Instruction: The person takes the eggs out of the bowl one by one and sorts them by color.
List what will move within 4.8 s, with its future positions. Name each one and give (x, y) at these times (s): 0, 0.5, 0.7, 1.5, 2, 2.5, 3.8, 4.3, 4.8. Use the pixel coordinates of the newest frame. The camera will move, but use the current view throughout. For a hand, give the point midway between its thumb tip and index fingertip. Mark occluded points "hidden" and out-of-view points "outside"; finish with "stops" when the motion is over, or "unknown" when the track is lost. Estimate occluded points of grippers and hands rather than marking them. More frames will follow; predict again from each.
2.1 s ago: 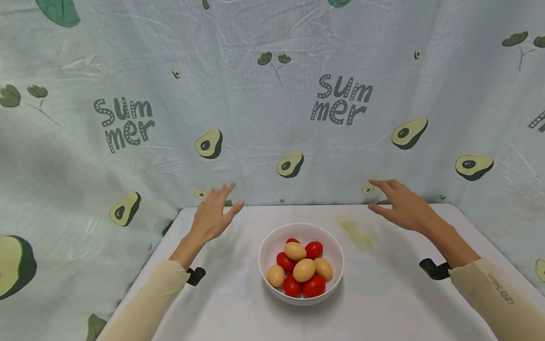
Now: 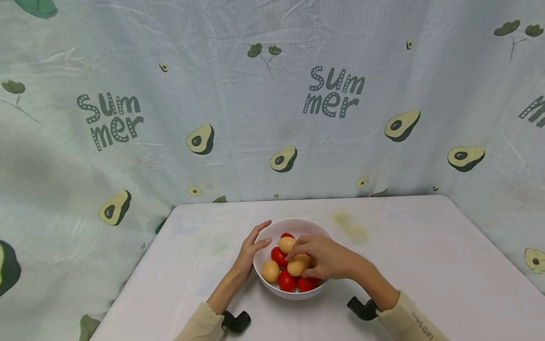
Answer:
tan egg: (298, 265) (298, 266) (298, 265) (309, 246) (324, 223) (346, 208) (353, 224) stops
right hand: (291, 271) (292, 271) (291, 271) (300, 249) (315, 228) (339, 212) (348, 223) stops

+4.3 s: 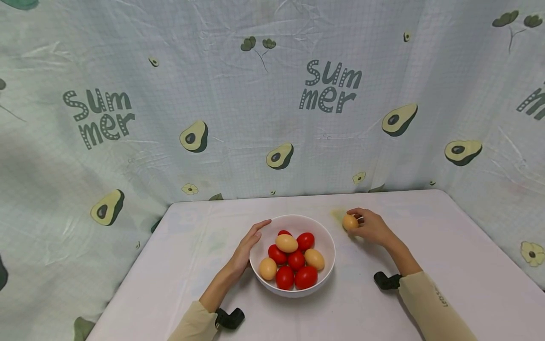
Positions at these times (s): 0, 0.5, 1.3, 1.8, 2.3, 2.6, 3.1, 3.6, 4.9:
right hand: (344, 223) (343, 223) (343, 222) (347, 216) (333, 209) (315, 217) (286, 230) (271, 240) (278, 242)

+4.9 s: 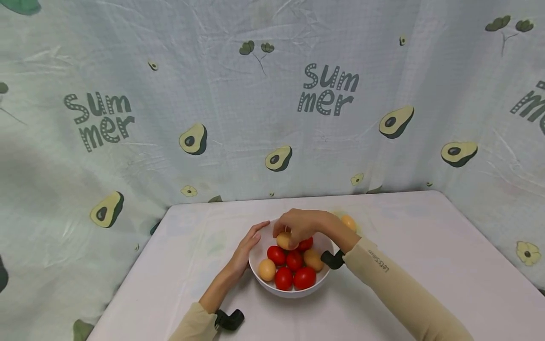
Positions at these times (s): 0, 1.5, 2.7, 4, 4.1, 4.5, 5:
tan egg: (285, 241) (349, 207) (364, 223) stops
right hand: (277, 243) (340, 209) (357, 222) stops

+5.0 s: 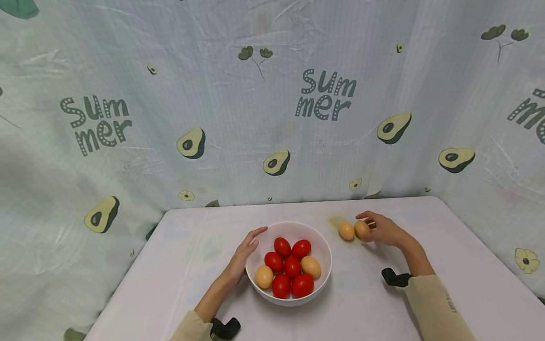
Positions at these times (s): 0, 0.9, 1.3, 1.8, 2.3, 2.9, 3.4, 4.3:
tan egg: (264, 277) (264, 277) (264, 277) (264, 277) (265, 276) (265, 276) (269, 264) (303, 232)
right hand: (355, 229) (328, 218) (286, 237) (264, 264) (260, 276) (260, 279) (262, 266) (293, 235)

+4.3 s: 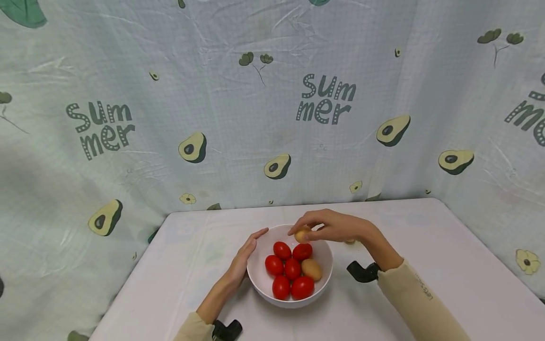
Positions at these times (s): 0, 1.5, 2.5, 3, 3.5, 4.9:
tan egg: (303, 235) (370, 215) (377, 226) stops
right hand: (294, 239) (361, 214) (373, 223) stops

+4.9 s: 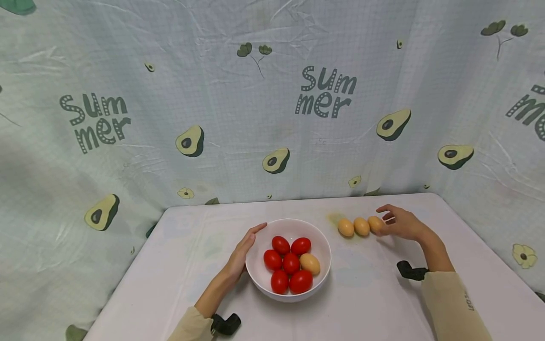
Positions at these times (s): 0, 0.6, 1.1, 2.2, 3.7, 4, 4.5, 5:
tan egg: (310, 264) (310, 264) (310, 264) (310, 264) (313, 262) (315, 262) (314, 261) (312, 251)
right hand: (371, 222) (364, 207) (347, 205) (299, 239) (303, 268) (302, 266) (307, 265) (304, 256)

